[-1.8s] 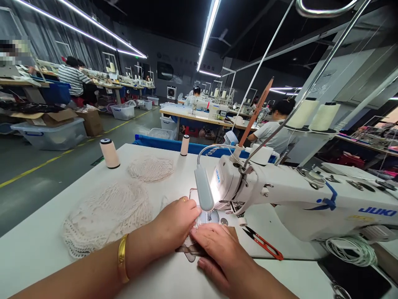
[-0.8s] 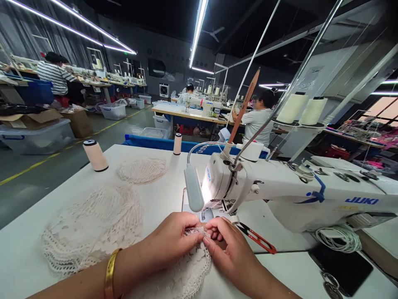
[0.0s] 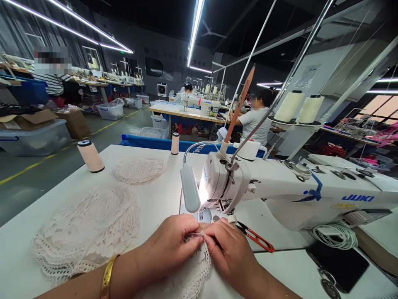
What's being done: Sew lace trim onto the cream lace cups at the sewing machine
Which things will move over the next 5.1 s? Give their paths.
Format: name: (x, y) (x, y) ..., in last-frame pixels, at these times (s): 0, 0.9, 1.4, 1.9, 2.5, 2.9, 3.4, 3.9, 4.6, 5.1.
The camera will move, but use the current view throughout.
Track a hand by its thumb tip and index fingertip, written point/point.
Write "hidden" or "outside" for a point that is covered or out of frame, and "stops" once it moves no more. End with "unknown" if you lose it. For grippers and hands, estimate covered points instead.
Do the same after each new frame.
cream lace cup: (190, 269) (192, 267) (195, 266) (191, 256) (191, 250) (196, 233) (197, 220) (196, 226) (199, 229) (199, 227)
left hand: (198, 240)/(193, 247) (197, 229)/(193, 233) (196, 225)/(195, 242) (195, 223)/(196, 235) (196, 220)/(197, 231) (200, 239)/(196, 237) (191, 220)/(197, 223) (194, 226)/(195, 239) (192, 231)/(193, 242) (193, 231)/(193, 244)
right hand: (211, 233)/(209, 244) (208, 227)/(211, 237) (209, 228)/(205, 236) (214, 229)/(205, 233) (213, 226)/(203, 229) (212, 229)/(202, 226) (208, 221)/(210, 233) (207, 226)/(208, 239) (213, 231)/(204, 234) (215, 233)/(203, 235)

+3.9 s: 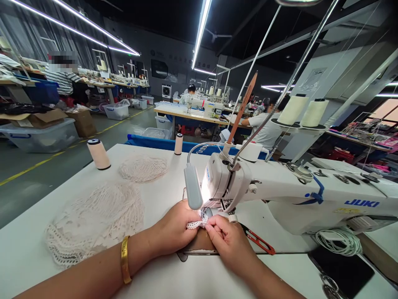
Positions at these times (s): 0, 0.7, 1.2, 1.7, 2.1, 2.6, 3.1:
cream lace cup: (197, 224) (200, 227) (200, 226) (199, 219) (196, 217) (209, 241) (206, 233)
left hand: (195, 225)/(196, 237) (193, 229)/(194, 240) (195, 230)/(194, 242) (194, 217)/(191, 230) (194, 219)/(190, 222) (191, 222)/(189, 231) (199, 234)/(196, 245)
right hand: (208, 225)/(209, 238) (214, 230)/(205, 233) (216, 232)/(204, 234) (214, 227)/(207, 232) (211, 231)/(202, 228) (221, 224)/(216, 226) (217, 236)/(212, 243)

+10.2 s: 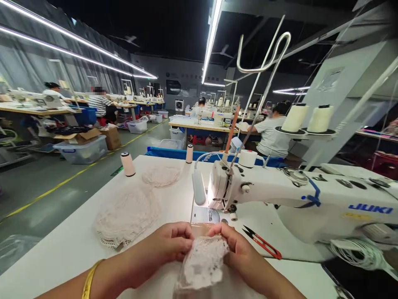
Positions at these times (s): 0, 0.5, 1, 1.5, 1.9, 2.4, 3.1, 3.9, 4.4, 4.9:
cream lace cup: (203, 262) (216, 268) (211, 262) (215, 263) (216, 263) (214, 262) (216, 262) (216, 259) (215, 260) (213, 256)
left hand: (200, 245)/(191, 242) (215, 260)/(204, 250) unknown
right hand: (209, 251)/(204, 237) (224, 250)/(215, 234) (224, 232)/(224, 230) (216, 240)/(223, 240) (213, 238)/(215, 236) (218, 237)/(219, 241) (222, 233)/(217, 236) (221, 231)/(220, 239) (218, 224)/(218, 230) (222, 229)/(212, 229)

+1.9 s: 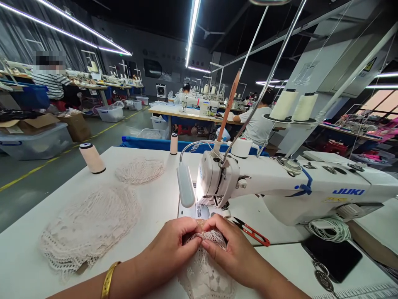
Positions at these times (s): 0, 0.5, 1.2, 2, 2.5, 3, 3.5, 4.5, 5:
cream lace cup: (206, 267) (205, 267) (207, 268) (206, 265) (205, 261) (202, 257) (203, 250) (203, 241) (203, 221)
left hand: (202, 239)/(194, 247) (200, 236)/(204, 243) (207, 237)/(210, 237) (207, 234)/(201, 246) (195, 223)/(197, 233) (196, 225)/(199, 234) (194, 222)/(194, 233) (189, 258)/(188, 253) (198, 228)/(195, 228)
right hand: (202, 240)/(204, 236) (207, 238)/(209, 243) (212, 233)/(207, 237) (211, 231)/(210, 239) (207, 220)/(207, 227) (211, 226)/(200, 227) (212, 221)/(204, 226) (205, 268)/(205, 246) (212, 219)/(207, 222)

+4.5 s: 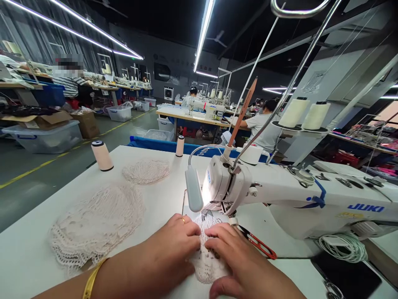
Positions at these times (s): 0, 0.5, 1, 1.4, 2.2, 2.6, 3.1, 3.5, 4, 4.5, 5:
cream lace cup: (206, 248) (208, 227) (210, 225) (208, 224) (206, 229) (207, 229) (207, 228) (207, 229) (206, 232) (207, 233) (208, 226)
left hand: (192, 264)/(191, 259) (203, 233)/(200, 233) (198, 222)/(197, 233) (196, 226)/(195, 233) (209, 238)/(201, 242) (203, 239)/(202, 242) (200, 235)/(197, 240) (211, 242)/(203, 244) (201, 242)/(197, 251) (206, 246)/(207, 259) (197, 232)/(200, 245)
right hand: (208, 276)/(209, 253) (218, 225)/(212, 227) (219, 224)/(215, 231) (219, 222)/(213, 229) (217, 226)/(212, 235) (220, 223)/(214, 231) (219, 223)/(214, 230) (217, 224)/(213, 233) (215, 237)/(213, 246) (211, 252)/(215, 263) (211, 235)/(215, 248)

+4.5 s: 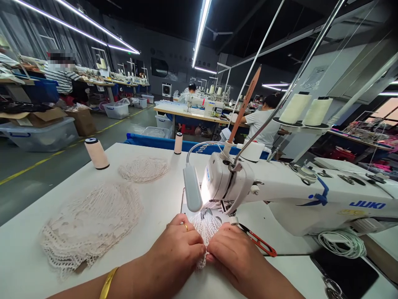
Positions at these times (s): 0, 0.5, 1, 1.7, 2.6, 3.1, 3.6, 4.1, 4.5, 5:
cream lace cup: (206, 233) (207, 225) (207, 223) (205, 225) (203, 217) (200, 216) (203, 245) (202, 247) (203, 239) (205, 229)
left hand: (206, 245)/(206, 259) (196, 231)/(199, 245) (199, 228)/(202, 240) (193, 231)/(193, 239) (193, 219)/(194, 230) (194, 222)/(189, 223) (193, 232)/(190, 242) (197, 237)/(193, 246) (195, 227)/(196, 234) (196, 248)/(198, 261)
right hand: (210, 252)/(215, 263) (210, 234)/(215, 247) (214, 227)/(208, 234) (212, 238)/(208, 238) (211, 231)/(204, 227) (213, 231)/(202, 224) (223, 234)/(211, 238) (218, 240)/(206, 244) (222, 235)/(205, 233) (217, 247)/(206, 254)

